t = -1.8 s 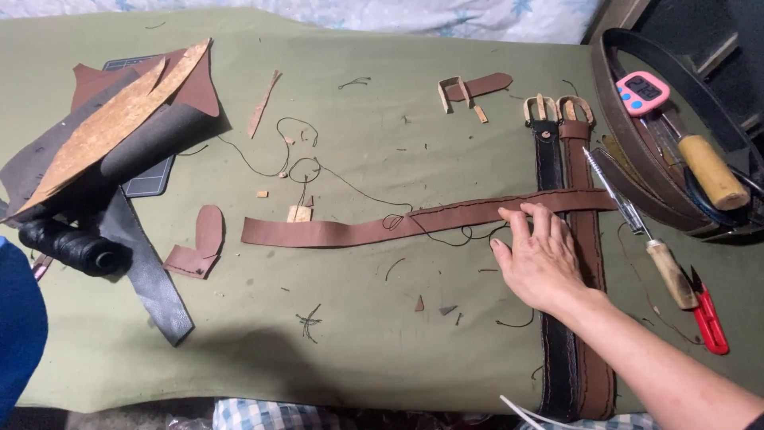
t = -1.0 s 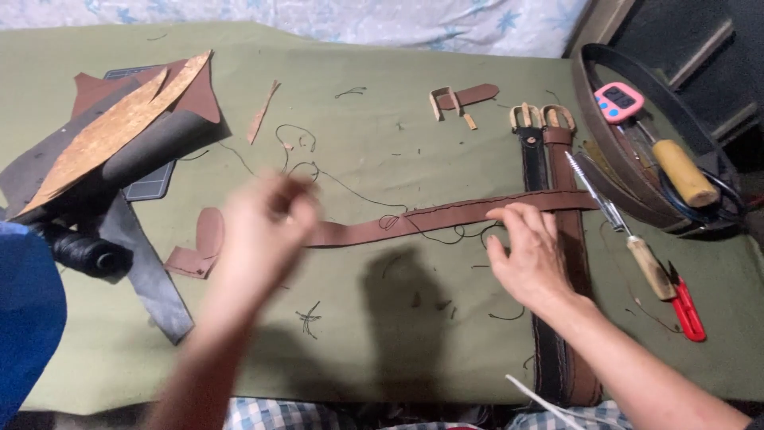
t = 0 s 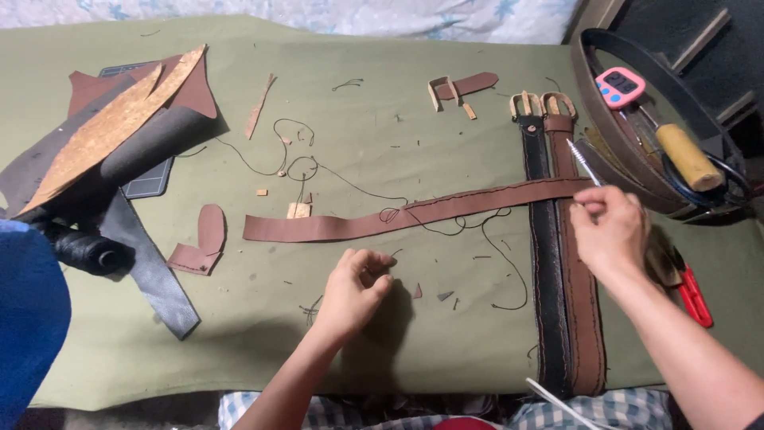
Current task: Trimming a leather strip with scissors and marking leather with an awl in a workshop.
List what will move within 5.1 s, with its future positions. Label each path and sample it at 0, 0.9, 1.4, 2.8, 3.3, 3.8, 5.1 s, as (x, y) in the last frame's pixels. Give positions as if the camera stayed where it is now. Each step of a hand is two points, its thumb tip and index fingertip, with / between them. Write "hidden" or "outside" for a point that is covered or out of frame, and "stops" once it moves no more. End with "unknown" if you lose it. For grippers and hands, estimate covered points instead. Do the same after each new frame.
long brown leather strip: (420, 213) (417, 215) (412, 213) (456, 207) stops
left hand: (387, 277)/(390, 265) (317, 229)/(314, 202) (296, 220)/(290, 215) (417, 203)/(416, 208) (426, 206)/(428, 206) (430, 235)/(439, 214) (424, 205)/(426, 211)
right hand: (572, 208)/(576, 201) (475, 221)/(470, 197) (511, 210)/(510, 206) (445, 208)/(446, 209) (433, 212)/(435, 207) (432, 201)/(435, 203) (435, 214)/(450, 191)

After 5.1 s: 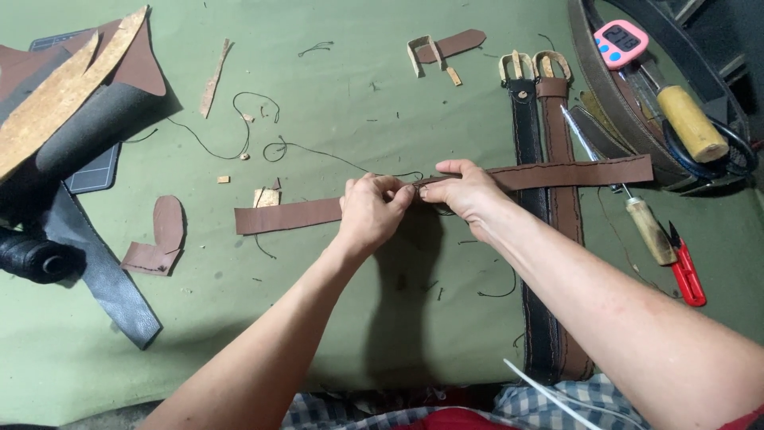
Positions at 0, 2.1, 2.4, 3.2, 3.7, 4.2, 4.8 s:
long brown leather strip: (444, 188) (98, 8) (106, 160) (167, 204) (172, 199) stops
left hand: (408, 189)/(410, 194) outside (97, 186)/(77, 185) (251, 156)/(248, 153) (235, 131)/(234, 132) (371, 172)/(371, 169) (369, 171)/(366, 166)
right hand: (420, 197)/(437, 169) (473, 231)/(471, 211) stops

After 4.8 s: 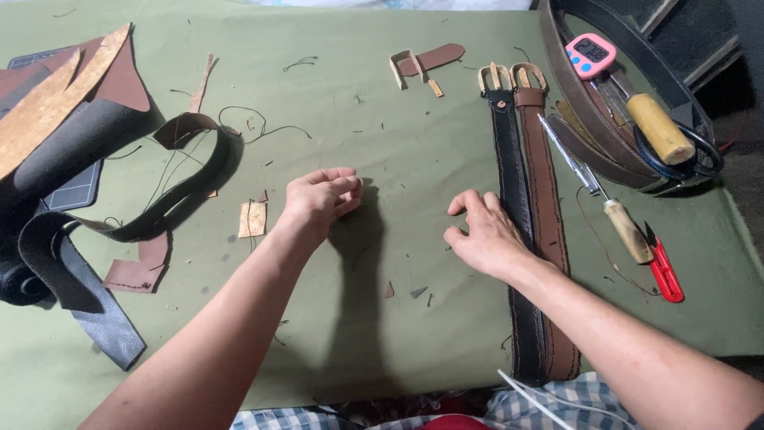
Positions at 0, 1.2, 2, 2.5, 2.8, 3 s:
small U-shaped cork buckle piece: (406, 63) (406, 63) (406, 63) (407, 61) (390, 59) (403, 95)
left hand: (355, 181)/(351, 175) (360, 208)/(366, 188) (373, 132)/(374, 113) (399, 94)/(407, 85) (389, 84)/(392, 88) (387, 126)/(397, 125)

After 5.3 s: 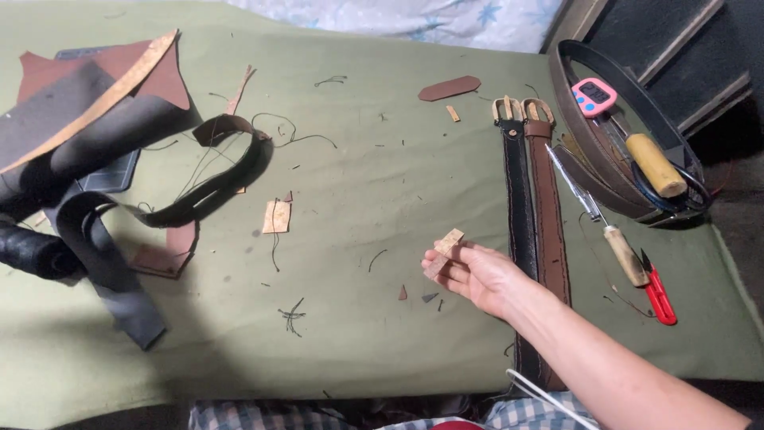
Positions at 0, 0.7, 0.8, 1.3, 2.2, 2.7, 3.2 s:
small U-shaped cork buckle piece: (444, 252) (486, 244) (482, 244) (430, 207) (389, 157) (378, 162) (426, 181)
large leaf-shaped cork sheet: hidden (434, 162) (430, 169) (407, 223) (426, 213) stops
left hand: outside/(19, 118) (295, 220)/(293, 226) (294, 223)/(294, 229) (368, 216)/(360, 209) (395, 187)/(391, 186) (396, 185)/(391, 188) (399, 251)/(389, 215)
right hand: (444, 249)/(436, 242) (480, 238)/(481, 230) (478, 239)/(481, 231) (440, 207)/(437, 187) (418, 161)/(419, 141) (406, 182)/(408, 189) (425, 206)/(429, 213)

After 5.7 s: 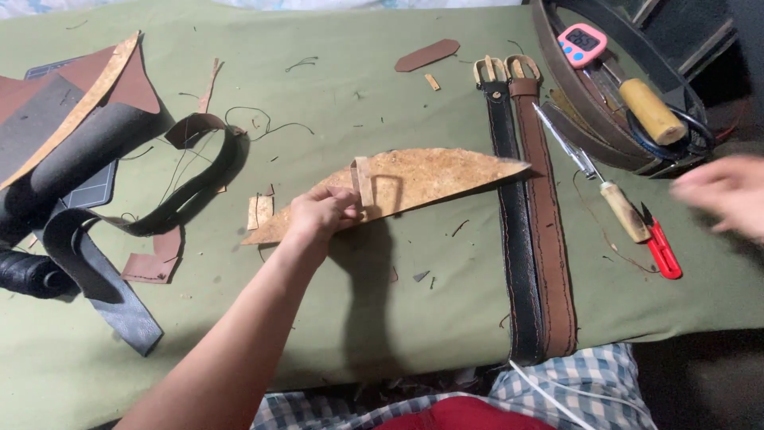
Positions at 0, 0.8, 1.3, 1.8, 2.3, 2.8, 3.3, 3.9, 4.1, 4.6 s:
small U-shaped cork buckle piece: (362, 182) (383, 178) (370, 180) (376, 179) (377, 179) (374, 181) (372, 172) stops
awl with pale wooden handle: (622, 209) (567, 174) (417, 163) (407, 163) (406, 163) (397, 157) (391, 155) (391, 154) (393, 154) (396, 147)
left hand: (353, 198)/(352, 197) (381, 197)/(369, 193) (374, 216)/(376, 203) (378, 208)/(377, 198) (377, 209)/(374, 197) (383, 205)/(379, 182) (379, 174)/(377, 183) (369, 166)/(376, 184) stops
right hand: (685, 199)/(687, 192) (568, 177)/(568, 167) (406, 164)/(410, 154) (391, 169)/(395, 160) (391, 166)/(397, 159) (387, 162)/(392, 157) (383, 169)/(385, 161) (383, 166)/(386, 159) (386, 163)/(388, 158) (386, 152)/(391, 152)

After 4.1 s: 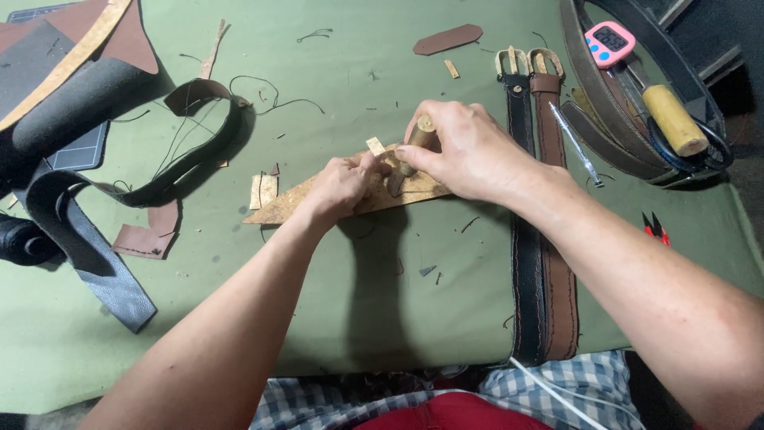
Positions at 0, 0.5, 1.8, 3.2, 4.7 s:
small U-shaped cork buckle piece: (381, 154) (381, 156) (384, 168) (379, 176) (377, 199)
awl with pale wooden handle: (418, 143) (423, 137) (415, 145) (485, 127) (485, 127)
left hand: (381, 153)/(386, 172) (379, 156)/(387, 174) (383, 191)/(387, 175) (370, 178)/(374, 176) (373, 198)/(373, 200)
right hand: (408, 152)/(409, 147) (409, 141)/(413, 140) (408, 153)/(410, 145) (662, 94)/(653, 80) unknown

